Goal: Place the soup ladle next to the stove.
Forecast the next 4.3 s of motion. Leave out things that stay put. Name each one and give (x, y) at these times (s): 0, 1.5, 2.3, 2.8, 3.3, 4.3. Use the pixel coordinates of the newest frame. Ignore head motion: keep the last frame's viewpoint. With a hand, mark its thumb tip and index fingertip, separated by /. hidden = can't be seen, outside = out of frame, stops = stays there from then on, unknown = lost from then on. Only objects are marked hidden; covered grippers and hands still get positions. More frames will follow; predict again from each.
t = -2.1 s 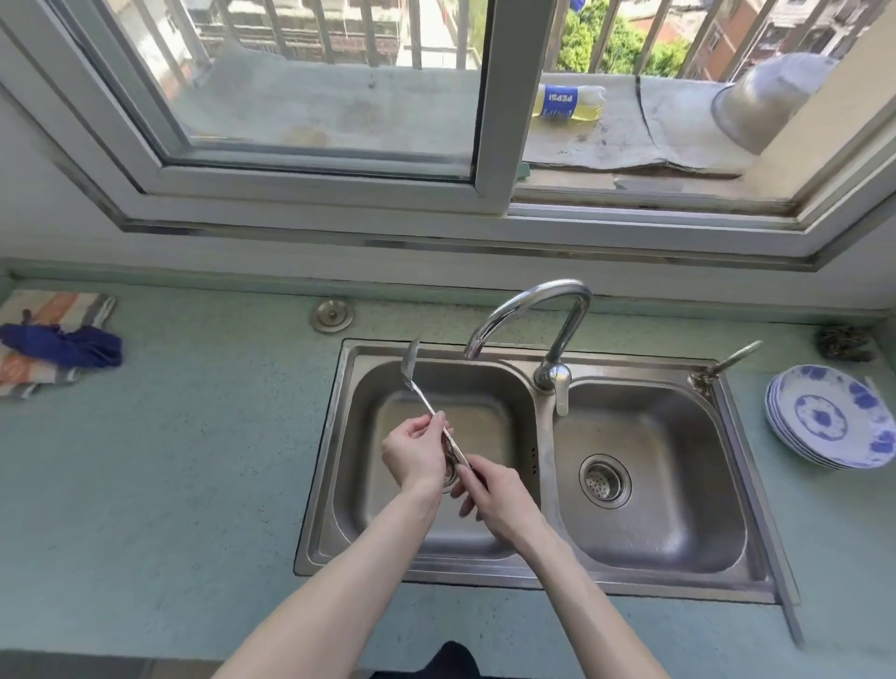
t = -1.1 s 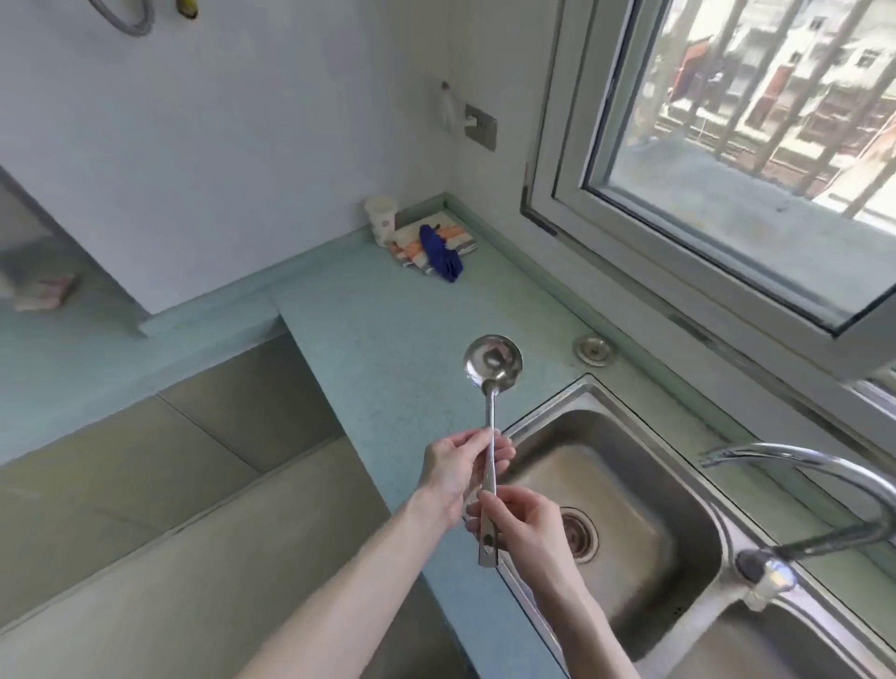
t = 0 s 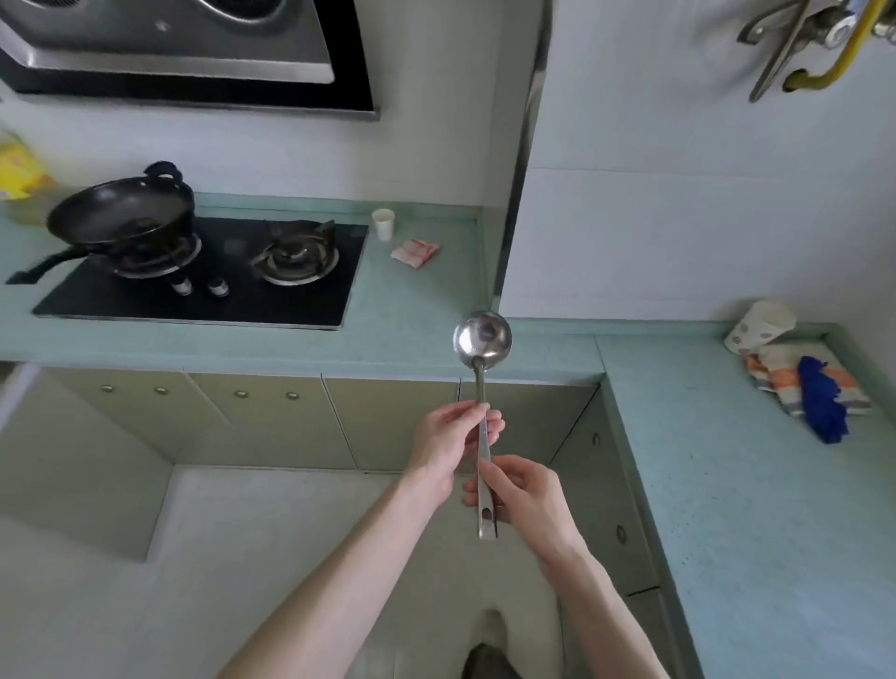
steel soup ladle: (482, 402) (351, 223) (367, 243) (365, 253) stops
left hand: (486, 410)/(492, 415) (363, 250)/(366, 255) (376, 265)/(375, 265) (374, 276)/(373, 275) stops
right hand: (486, 463)/(474, 472) (358, 272)/(354, 277) (370, 285)/(370, 288) (370, 297)/(371, 300) (378, 303)/(373, 301) (371, 298)/(375, 295)

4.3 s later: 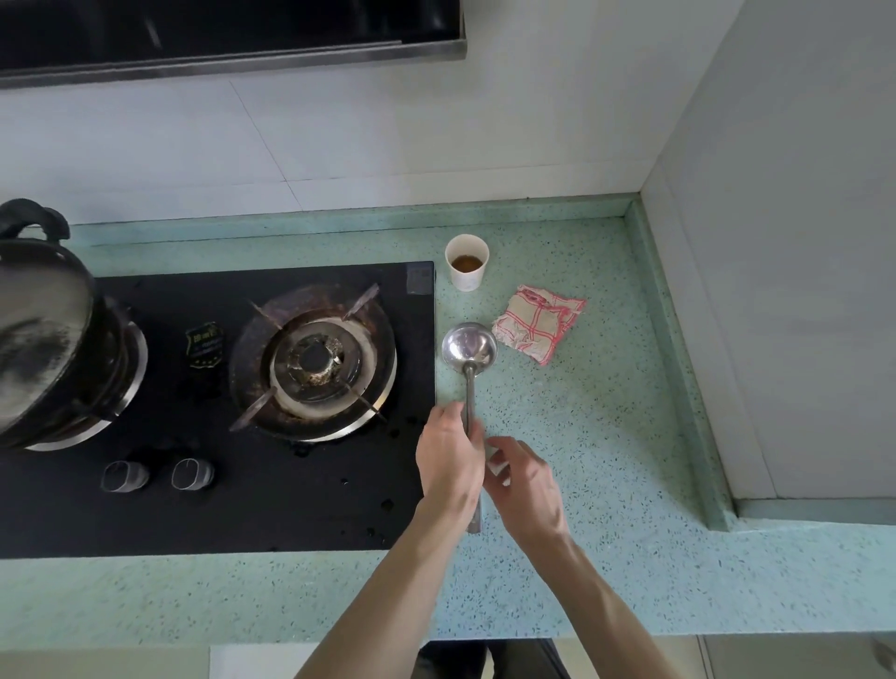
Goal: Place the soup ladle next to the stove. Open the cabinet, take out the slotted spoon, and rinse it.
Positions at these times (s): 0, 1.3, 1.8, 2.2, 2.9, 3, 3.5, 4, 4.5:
steel soup ladle: (469, 402) outside hidden hidden hidden hidden hidden hidden hidden
left hand: (476, 414)/(465, 408) outside unknown
right hand: (481, 466)/(486, 452) outside unknown

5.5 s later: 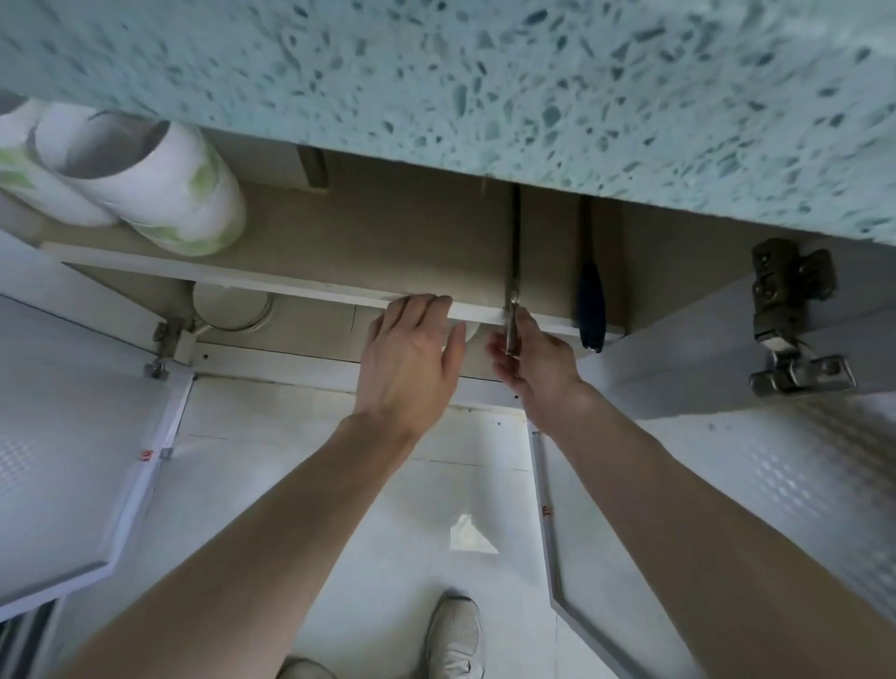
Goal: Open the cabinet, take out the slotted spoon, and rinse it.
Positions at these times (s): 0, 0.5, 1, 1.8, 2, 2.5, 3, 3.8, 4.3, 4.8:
long-handled worn metal spatula: (514, 252) (518, 257) (479, 297) (301, 394) (29, 509) hidden hidden hidden hidden hidden
left hand: (450, 327)/(440, 307) (435, 328)/(446, 310) (459, 334)/(483, 334) (341, 403)/(342, 399) (176, 507)/(214, 495) unknown
right hand: (516, 308)/(501, 332) (525, 340)/(503, 343) (524, 451)/(498, 468) (500, 588)/(481, 627) outside unknown

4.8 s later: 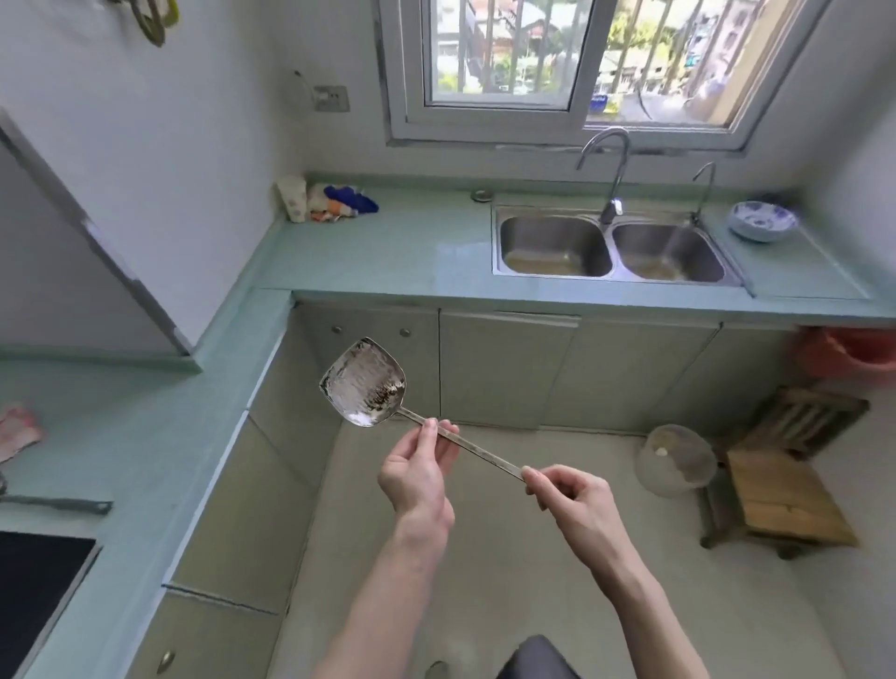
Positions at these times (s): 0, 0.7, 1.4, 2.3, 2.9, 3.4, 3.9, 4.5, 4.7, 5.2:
long-handled worn metal spatula: (417, 419) (563, 292) (576, 225) (565, 187) (571, 200) (558, 218) (563, 218) (573, 211) (576, 209) (580, 199)
left hand: (434, 426)/(439, 427) (570, 301)/(571, 300) (578, 234)/(578, 235) (572, 194)/(567, 201) (576, 206)/(572, 209) (565, 217)/(559, 223) (570, 217)/(564, 221) (578, 212)/(575, 213) (582, 209)/(578, 211) (575, 205)/(576, 208)
right hand: (527, 470)/(532, 502) (635, 329)/(637, 349) (632, 250)/(632, 264) (604, 200)/(603, 211) (610, 216)/(611, 222) (619, 207)/(621, 218) (612, 208)/(609, 214) (615, 202)/(606, 219) (603, 213)/(601, 228) (605, 202)/(609, 210)

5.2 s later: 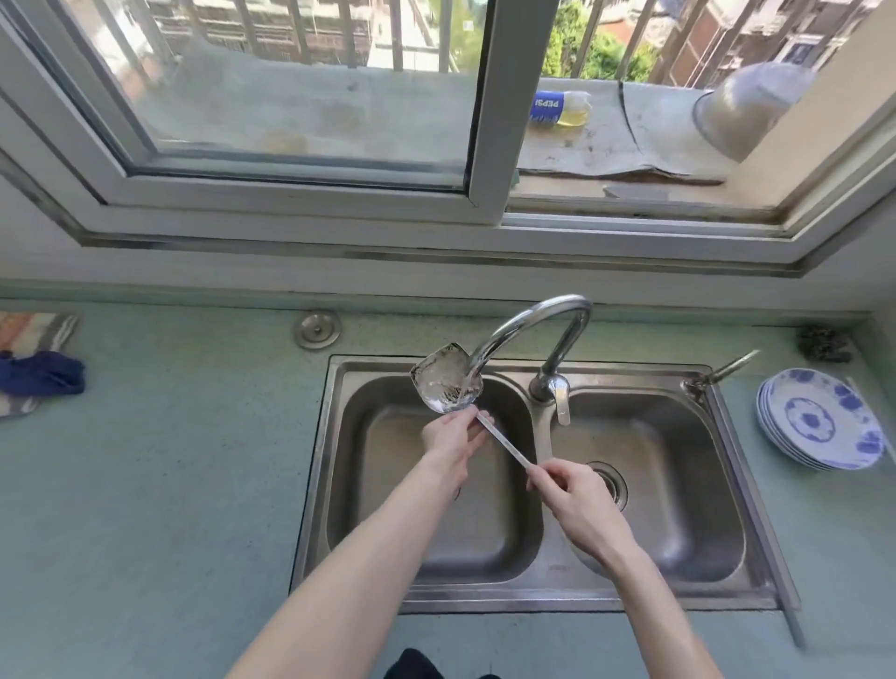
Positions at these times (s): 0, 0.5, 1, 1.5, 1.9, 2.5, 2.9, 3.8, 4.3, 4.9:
long-handled worn metal spatula: (483, 419) (489, 420) (493, 420) (511, 427) (517, 421) (499, 430) (499, 436) (485, 412) (477, 403) (476, 403)
left hand: (477, 412)/(480, 413) (447, 390)/(443, 405) (432, 381)/(430, 415) (472, 413)/(456, 374) (469, 441)/(482, 381) (462, 423)/(465, 367) (475, 461)/(486, 401) (500, 468)/(495, 401) (456, 427)/(463, 370) (475, 449)/(469, 381)
right hand: (529, 466)/(535, 496) (539, 468)/(544, 500) (544, 463)/(552, 496) (561, 469)/(565, 503) (559, 465)/(560, 496) (549, 475)/(550, 506) (539, 478)/(540, 510) (516, 447)/(511, 473) (511, 446)/(508, 471) (503, 438)/(497, 461)

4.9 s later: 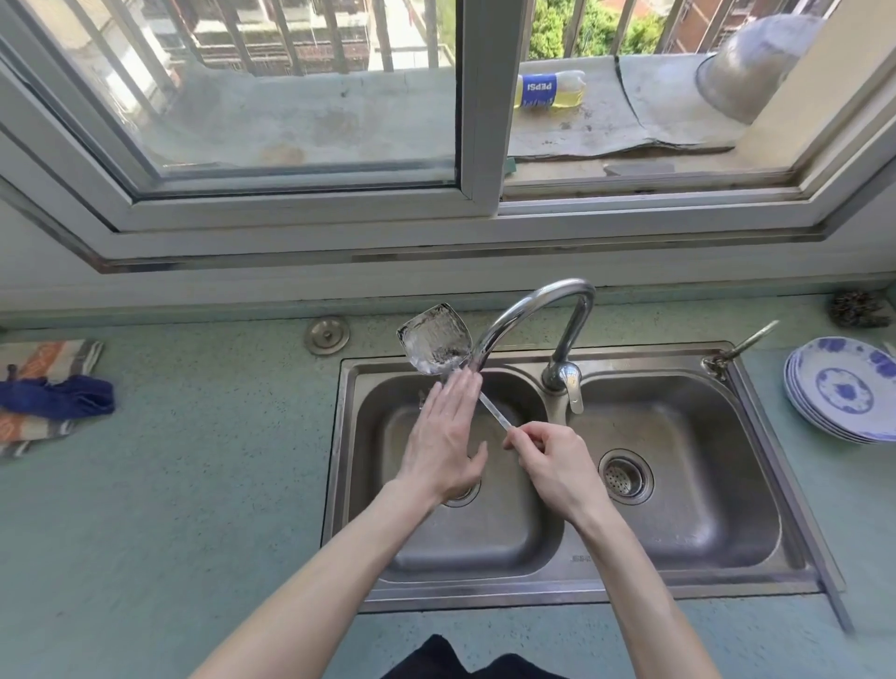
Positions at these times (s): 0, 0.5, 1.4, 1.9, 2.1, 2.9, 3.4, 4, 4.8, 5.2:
long-handled worn metal spatula: (482, 396) (456, 369) (460, 384) (445, 358) (442, 356) (453, 382) (431, 367) (454, 373) (515, 400) (519, 403)
left hand: (486, 443)/(474, 375) (471, 412)/(454, 381) (442, 363)/(454, 362) (496, 394)/(504, 395) (493, 393)/(495, 392) (439, 368)/(442, 370) (482, 391)/(482, 390) (438, 358)/(446, 362) (452, 379)/(456, 391) (446, 383)/(452, 398)
right hand: (512, 429)/(507, 453) (489, 410)/(484, 430) (530, 446)/(536, 478) (501, 397)/(493, 416) (495, 395)/(484, 411) (531, 428)/(537, 458) (490, 388)/(501, 423) (532, 409)/(554, 448) (611, 419)/(634, 464) (545, 395)/(562, 421)

